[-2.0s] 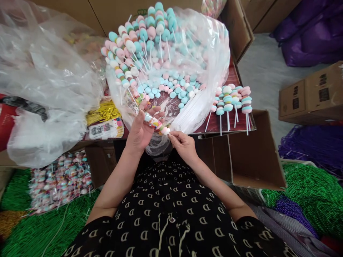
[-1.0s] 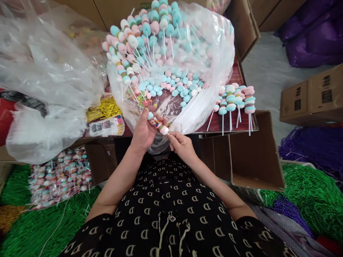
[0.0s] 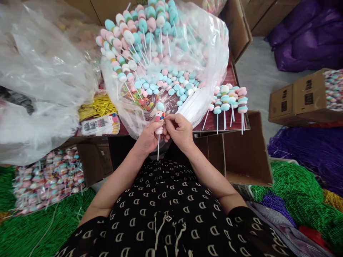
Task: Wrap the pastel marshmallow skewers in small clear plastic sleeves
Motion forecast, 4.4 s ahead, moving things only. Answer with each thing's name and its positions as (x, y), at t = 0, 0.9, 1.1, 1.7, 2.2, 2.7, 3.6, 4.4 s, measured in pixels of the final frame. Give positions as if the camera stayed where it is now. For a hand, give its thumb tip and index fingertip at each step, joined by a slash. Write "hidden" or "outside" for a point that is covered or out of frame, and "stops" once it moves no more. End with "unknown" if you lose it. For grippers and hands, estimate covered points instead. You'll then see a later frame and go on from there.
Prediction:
blue-topped marshmallow skewer: (159, 120) (163, 121) (164, 121) (165, 121) (163, 118) (164, 118) (152, 106) (148, 111)
clear printed plastic sleeve: (160, 114) (165, 114) (165, 115) (166, 116) (164, 112) (165, 112) (150, 102) (140, 102)
left hand: (165, 121)/(164, 125) (169, 122)/(167, 123) (169, 122)/(169, 121) (168, 123)/(171, 118) (166, 121)/(169, 118) (167, 122)/(167, 113) (154, 109)/(158, 106) (143, 94)/(151, 94)
right hand: (165, 120)/(163, 121) (170, 122)/(167, 120) (170, 121)/(166, 120) (171, 120)/(167, 121) (174, 120)/(171, 117) (172, 120)/(169, 119) (171, 128)/(166, 125) (164, 136)/(159, 135)

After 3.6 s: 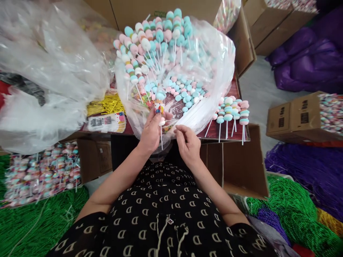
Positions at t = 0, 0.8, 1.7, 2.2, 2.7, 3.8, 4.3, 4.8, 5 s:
blue-topped marshmallow skewer: (160, 109) (156, 114) (156, 116) (157, 107) (151, 104) (146, 112) (166, 115) (180, 118) (179, 117)
clear printed plastic sleeve: (159, 105) (150, 104) (151, 109) (155, 105) (152, 105) (147, 113) (166, 115) (180, 118) (179, 117)
left hand: (162, 112)/(165, 110) (155, 98)/(161, 98) (160, 109)/(164, 113) (169, 122)/(163, 132) (170, 127)/(163, 136) (166, 116)/(174, 124) (179, 131)/(172, 142) (174, 129)/(170, 125) (177, 134)/(174, 142)
right hand: (176, 132)/(172, 129) (169, 139)/(163, 137) (165, 135)/(160, 134) (172, 131)/(167, 128) (170, 130)/(166, 120) (167, 130)/(160, 124) (177, 117)/(168, 109) (171, 117)/(169, 110) (174, 121)/(167, 111)

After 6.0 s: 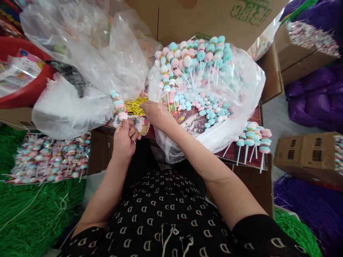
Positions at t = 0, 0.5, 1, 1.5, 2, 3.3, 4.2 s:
blue-topped marshmallow skewer: (119, 106) (116, 109) (148, 108) (168, 110) (172, 112) (184, 117) (185, 115)
clear printed plastic sleeve: (119, 106) (116, 109) (148, 108) (168, 110) (172, 112) (184, 117) (185, 115)
gold twist tie: hidden hidden (150, 116) (166, 124) (170, 128) (176, 130) (179, 135)
left hand: (127, 113)/(131, 124) (124, 116)/(128, 126) (153, 121)/(149, 129) (164, 124)/(162, 131) unknown
right hand: (145, 109)/(140, 110) (146, 103)/(144, 104) (153, 119)/(154, 120) (167, 128)/(164, 129) (172, 129)/(169, 129) (180, 131)/(176, 135) (183, 134)/(181, 139)

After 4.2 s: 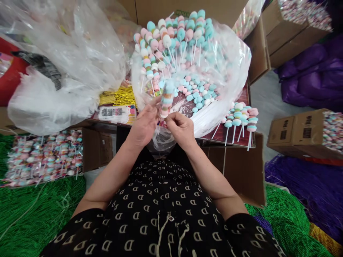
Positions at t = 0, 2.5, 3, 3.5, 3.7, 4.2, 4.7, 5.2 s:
pink-topped marshmallow skewer: (252, 120) (260, 118) (253, 118) (292, 116) (273, 105) (200, 98) (186, 104) (179, 102)
clear printed plastic sleeve: hidden hidden hidden hidden (120, 114) (122, 117) (122, 116) (169, 122)
right hand: (167, 119)/(166, 124) (253, 131)/(250, 125) (247, 133)/(246, 132) (274, 135)/(268, 134) (251, 126)/(250, 129) (193, 119)/(190, 120) (179, 126)/(178, 128) (174, 123)/(172, 125)

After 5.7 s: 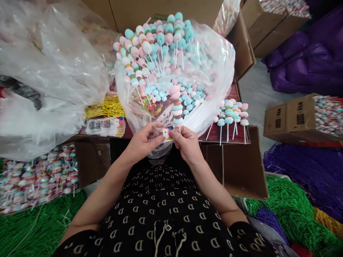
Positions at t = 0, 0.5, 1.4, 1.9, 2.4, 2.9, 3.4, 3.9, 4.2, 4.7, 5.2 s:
pink-topped marshmallow skewer: (176, 106) (184, 106) (184, 109) (178, 107) (184, 111) (183, 105) (179, 109) (169, 120) (186, 117) (179, 137) (180, 139)
clear printed plastic sleeve: (162, 133) (161, 136) (164, 135) (165, 136) (164, 134) (163, 132) (163, 136) (168, 143) (154, 132) (151, 131) (153, 134)
left hand: (166, 138)/(164, 128) (160, 141)/(156, 141) (158, 131)/(153, 143) (161, 135)/(155, 145) (156, 129)/(154, 141) (152, 127)/(151, 138) (152, 129)/(150, 138) (163, 137)/(158, 146) (147, 127)/(145, 138) (145, 124)/(140, 135) (144, 128)/(140, 139)
right hand: (170, 130)/(174, 136) (175, 132)/(179, 135) (174, 131)/(177, 137) (173, 132)/(174, 136) (174, 129)/(173, 138) (179, 127)/(171, 133) (176, 134)/(171, 133) (167, 141)/(169, 142) (190, 137)/(182, 142) (194, 147)/(190, 153) (199, 145)/(191, 142)

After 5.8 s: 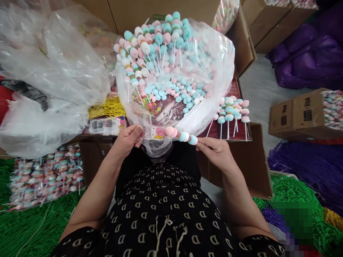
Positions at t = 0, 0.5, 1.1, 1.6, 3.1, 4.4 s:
pink-topped marshmallow skewer: (181, 136) (181, 137) (179, 139) (169, 131) (160, 122) (158, 126)
clear printed plastic sleeve: (152, 132) (154, 130) (157, 135) (151, 122) (154, 116) (149, 112)
left hand: (144, 127)/(141, 136) (147, 126)/(143, 135) (150, 129)/(146, 138) (118, 109)/(148, 110) (164, 114)/(167, 118) (158, 105)/(157, 111)
right hand: (195, 143)/(190, 143) (195, 144)/(189, 144) (196, 142)/(188, 141) (181, 142)/(175, 143) (169, 134)/(166, 140) (173, 137)/(168, 144)

